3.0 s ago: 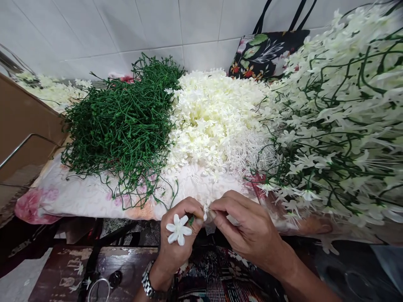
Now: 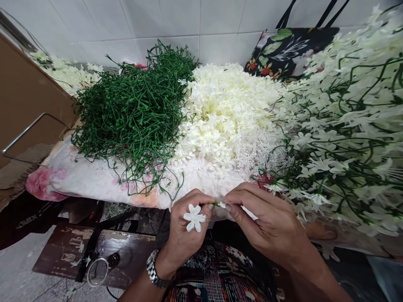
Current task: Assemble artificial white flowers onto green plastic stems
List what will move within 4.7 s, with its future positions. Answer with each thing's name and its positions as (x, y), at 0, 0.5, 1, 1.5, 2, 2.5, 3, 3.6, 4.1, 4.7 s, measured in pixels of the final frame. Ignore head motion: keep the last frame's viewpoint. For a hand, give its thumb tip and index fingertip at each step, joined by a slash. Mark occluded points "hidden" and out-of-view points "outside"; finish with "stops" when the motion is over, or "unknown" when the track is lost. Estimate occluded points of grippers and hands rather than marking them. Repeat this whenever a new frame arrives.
green stem with white flower: (205, 210) (211, 204) (211, 203) (209, 202) (203, 202) (209, 205) (212, 207) (202, 202) (204, 205) (206, 208)
small white flower head: (222, 205) (223, 199) (220, 196) (216, 196) (218, 199) (220, 201) (218, 199) (215, 204) (217, 209) (220, 211)
left hand: (212, 203)/(220, 208) (213, 200)/(220, 206) (213, 196)/(217, 205) (210, 197)/(216, 204) (214, 197)/(214, 208) (213, 200)/(218, 208) (212, 202)/(220, 209) (210, 206)/(209, 213) (212, 210)/(212, 215) (215, 211)/(217, 218)
right hand: (231, 203)/(222, 208) (229, 197)/(224, 202) (223, 195)/(220, 202) (220, 195)/(216, 200) (229, 206)/(227, 192) (228, 200)/(221, 208) (226, 199)/(218, 206) (231, 208)/(223, 204) (226, 210)/(219, 213) (230, 213)/(223, 217)

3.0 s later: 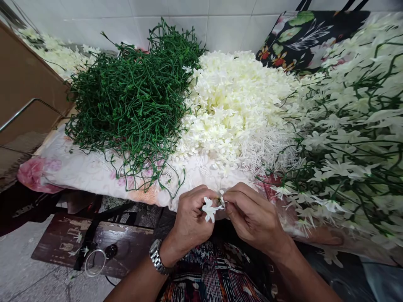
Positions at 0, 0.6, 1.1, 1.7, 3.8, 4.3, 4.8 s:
green stem with white flower: (215, 208) (204, 202) (206, 205) (209, 208) hidden hidden hidden
small white flower head: (222, 200) (220, 206) (221, 211) (224, 213) hidden hidden hidden
green plastic stem: hidden hidden hidden (175, 181) (175, 181) (179, 179) (182, 177)
left hand: (215, 202)/(223, 210) (214, 207)/(212, 214) (215, 212)/(215, 217) (218, 213)/(220, 219) (195, 193)/(205, 195) (175, 179)/(187, 177) (181, 177)/(188, 184)
right hand: (231, 200)/(222, 207) (237, 211)/(229, 207) (231, 214)/(224, 216) (235, 216)/(227, 220) unknown

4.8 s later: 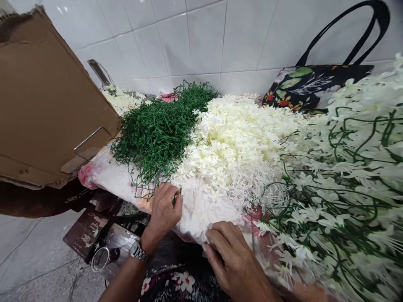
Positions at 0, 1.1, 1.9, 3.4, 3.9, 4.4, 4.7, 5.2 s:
green plastic stem: (176, 194) (151, 191) (146, 191) (169, 208) (174, 208) (172, 209) (186, 213) (182, 207)
small white flower head: hidden hidden hidden hidden hidden hidden (195, 215) (189, 209)
left hand: (177, 194)/(180, 200) (147, 195)/(149, 199) (136, 187)/(137, 196) (170, 199)/(170, 202) (178, 200)/(176, 203) (180, 203)/(178, 206) (190, 214)/(192, 212) (185, 202)/(185, 208)
right hand: (214, 240)/(205, 240) (209, 239)/(203, 241) (177, 190)/(172, 191) (214, 198)/(212, 207) (213, 223)/(205, 219) (212, 207)/(211, 218) (203, 214)/(198, 223) (240, 194)/(235, 200)

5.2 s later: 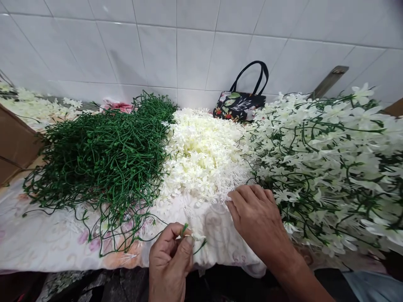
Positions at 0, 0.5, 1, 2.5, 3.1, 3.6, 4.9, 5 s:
green plastic stem: (190, 240) (188, 241) (188, 243) (196, 250) (196, 257) (201, 265) (207, 267) (206, 266)
small white flower head: (197, 238) (197, 238) (199, 244) (201, 254) (201, 266) (214, 268) stops
thin white plastic stamen: hidden (227, 216) (206, 246) hidden hidden hidden hidden hidden
left hand: (192, 233)/(189, 239) (192, 233)/(189, 238) (190, 244)/(189, 247) (197, 253)/(196, 254) (200, 257)/(195, 261) (198, 264)/(201, 265) (206, 261)/(215, 277) (204, 259)/(213, 273)
right hand: (235, 199)/(232, 206) (227, 209)/(228, 222) (208, 250)/(209, 265) (209, 252)/(207, 267) (206, 260)/(204, 264) (221, 260)/(222, 273) (220, 264)/(214, 278) (218, 262)/(213, 276)

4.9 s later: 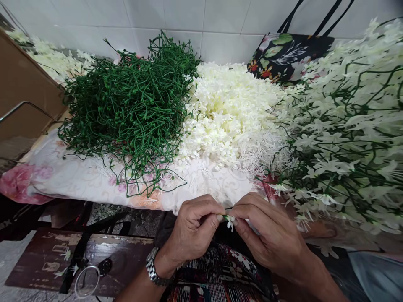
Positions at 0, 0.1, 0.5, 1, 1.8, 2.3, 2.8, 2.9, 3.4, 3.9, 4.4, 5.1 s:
green plastic stem: (224, 216) (223, 215) (220, 208) (212, 205) (218, 205) (213, 202) (212, 200) (212, 201) (216, 203) (215, 203) (216, 204) (214, 207)
small white flower head: (230, 221) (229, 220) (224, 216) (219, 205) (223, 203) (218, 203) (216, 202) (216, 203) (225, 202) (221, 201) stops
left hand: (222, 212)/(231, 225) (221, 210)/(229, 222) (217, 207)/(224, 221) (215, 203)/(216, 210) (220, 210)/(220, 215) (215, 206)/(216, 210) (216, 202)/(215, 211) (216, 202)/(214, 211) (218, 205)/(223, 207) (213, 199)/(217, 207) (216, 202)/(218, 208) (212, 204)/(217, 207)
right hand: (237, 216)/(231, 225) (236, 214)/(229, 223) (231, 209)/(226, 220) (227, 202)/(225, 202) (231, 200)/(228, 210) (224, 197)/(222, 207) (224, 197)/(220, 207) (223, 198)/(219, 208) (231, 198)/(230, 206) (233, 204)/(228, 208) (230, 199)/(226, 205) (226, 198)/(224, 206)

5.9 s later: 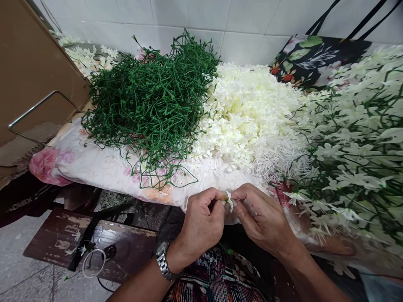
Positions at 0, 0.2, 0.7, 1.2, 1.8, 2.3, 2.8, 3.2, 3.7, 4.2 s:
green plastic stem: (224, 203) (224, 202) (224, 202) (221, 209) (217, 209) (219, 210) (214, 223) (218, 215) (220, 210) (230, 209)
small white flower head: (230, 200) (228, 200) (227, 198) (229, 203) (227, 200) (226, 203) (228, 208) (229, 204) (229, 200) (238, 208)
left hand: (220, 202)/(225, 210) (219, 201)/(224, 210) (218, 201)/(222, 211) (225, 204)/(224, 208) (223, 201)/(222, 207) (224, 202)/(222, 208) (231, 208)/(223, 212) (231, 205)/(226, 210) (225, 201)/(223, 204) (226, 205)/(230, 214)
right hand: (236, 199)/(233, 207) (235, 199)/(231, 205) (234, 197)/(230, 203) (241, 203)/(236, 207) (236, 201)/(229, 209) (234, 201)/(228, 209) (242, 211)/(235, 215) (240, 204)/(233, 212) (247, 206)/(237, 203) (252, 209)/(248, 213)

